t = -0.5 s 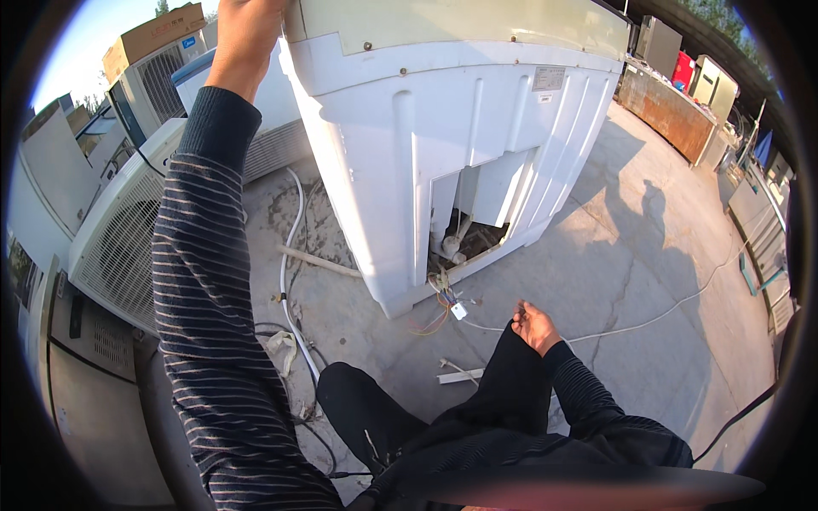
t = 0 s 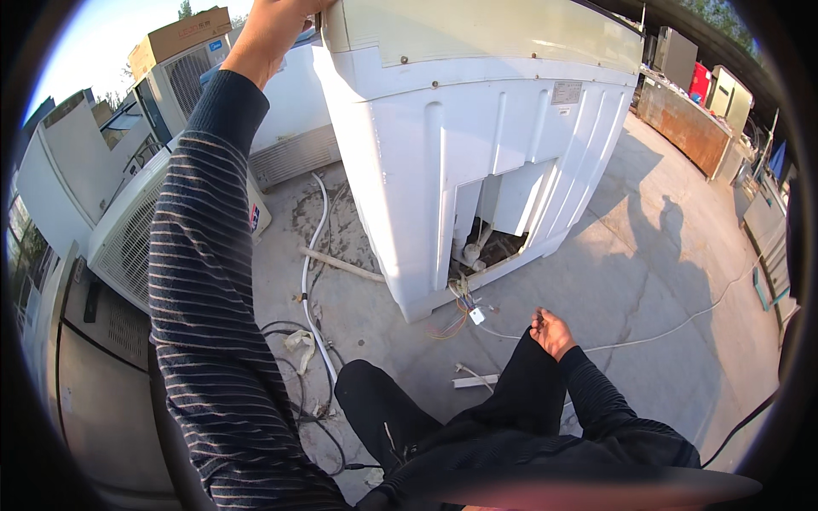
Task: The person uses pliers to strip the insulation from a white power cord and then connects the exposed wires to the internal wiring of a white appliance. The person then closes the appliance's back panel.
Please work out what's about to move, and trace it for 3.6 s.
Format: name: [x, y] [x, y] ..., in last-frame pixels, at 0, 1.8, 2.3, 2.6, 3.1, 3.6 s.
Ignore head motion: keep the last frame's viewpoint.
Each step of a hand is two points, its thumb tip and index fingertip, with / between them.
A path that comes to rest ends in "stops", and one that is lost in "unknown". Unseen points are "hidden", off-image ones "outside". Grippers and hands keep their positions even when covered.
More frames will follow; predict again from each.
right hand: [543, 308]/[538, 310] [539, 323]/[529, 322] [547, 343]/[545, 335] [566, 375]/[563, 369] [587, 408]/[588, 407] [743, 104]/[730, 102]

